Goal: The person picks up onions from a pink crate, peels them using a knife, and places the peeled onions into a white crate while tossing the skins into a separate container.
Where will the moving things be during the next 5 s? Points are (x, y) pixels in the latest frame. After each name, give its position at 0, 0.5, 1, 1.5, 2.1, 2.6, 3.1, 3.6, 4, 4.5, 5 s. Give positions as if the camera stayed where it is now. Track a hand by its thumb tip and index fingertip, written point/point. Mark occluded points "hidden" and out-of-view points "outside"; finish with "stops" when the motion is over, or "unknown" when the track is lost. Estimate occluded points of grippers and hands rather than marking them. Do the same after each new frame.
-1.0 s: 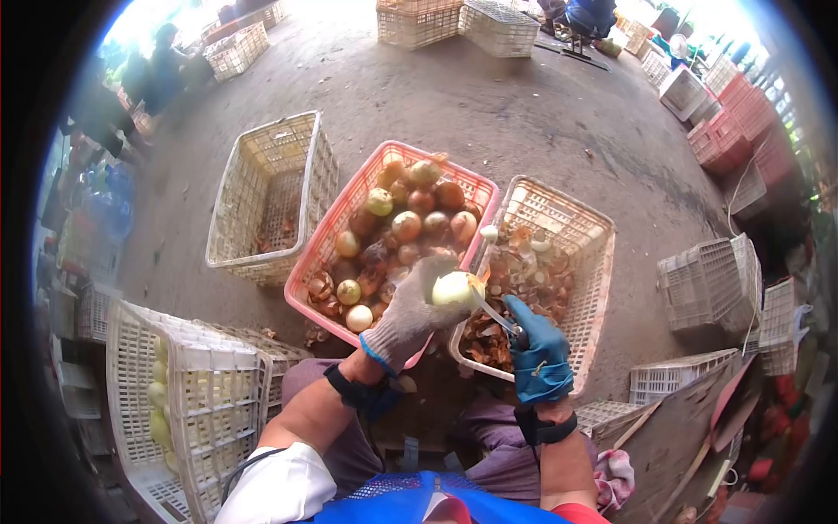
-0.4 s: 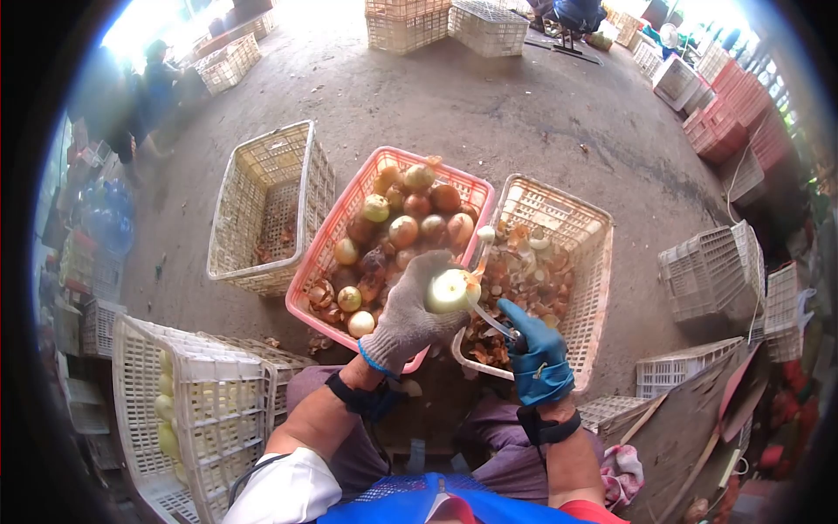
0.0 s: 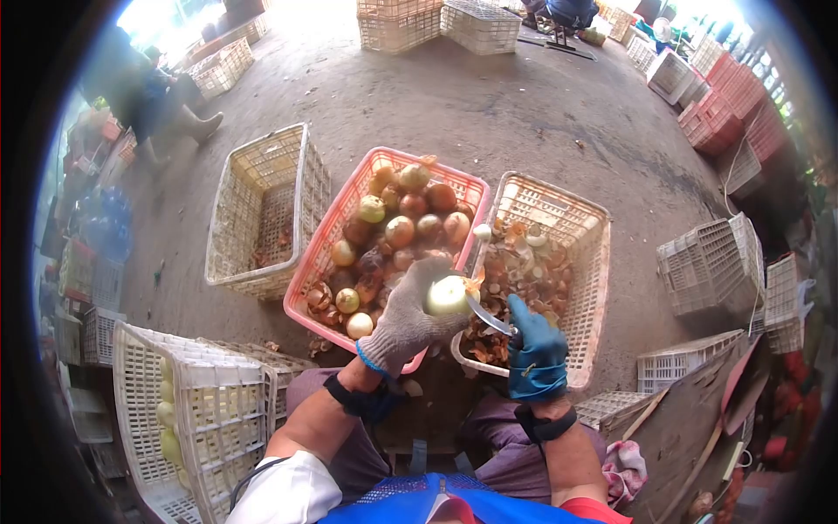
pale peeled onion: (449, 297) (459, 310) (449, 290) (449, 285) (469, 291) (460, 297) (456, 305) (441, 298) (440, 303) (439, 315) (441, 319)
curved peeling knife: (498, 324) (514, 297) (491, 320) (485, 316) (532, 298) (492, 322) (531, 312) (481, 332) (480, 337) stops
left hand: (468, 315)/(448, 264) (475, 330)/(455, 270) (441, 289)/(456, 268) (425, 270)/(461, 272) (477, 298)/(467, 269) (476, 323)/(458, 268) (472, 329)/(453, 268) (460, 327)/(432, 256) (456, 333)/(432, 259) (456, 339)/(436, 277) (451, 344)/(439, 285)
right hand: (517, 321)/(514, 298) (487, 320)/(493, 297) (502, 327)/(504, 300) (500, 319)/(510, 284) (515, 317)/(513, 315) (510, 328)/(509, 301) (521, 319)/(524, 305) (500, 345)/(488, 319) (498, 347)/(487, 328) (499, 350)/(494, 341) (505, 337)/(503, 309)

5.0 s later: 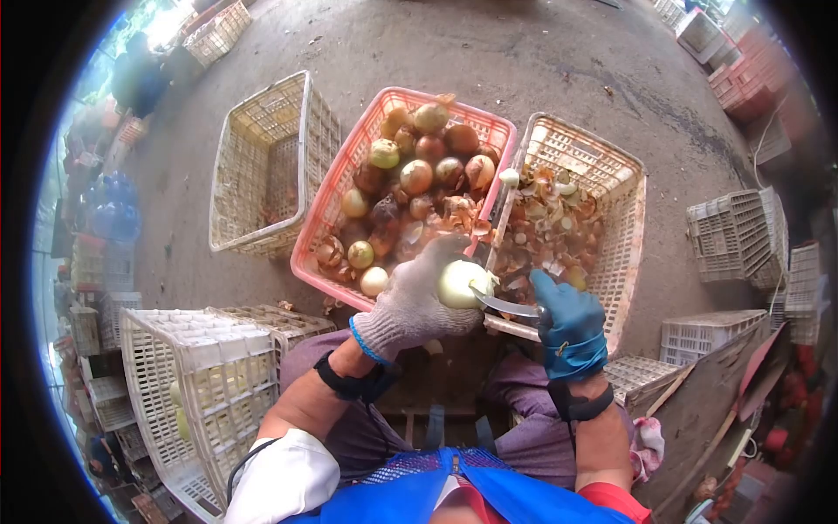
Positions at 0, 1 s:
curved peeling knife: (513, 308) (539, 285)
right hand: (537, 304)/(536, 271) (566, 288)/(566, 253)

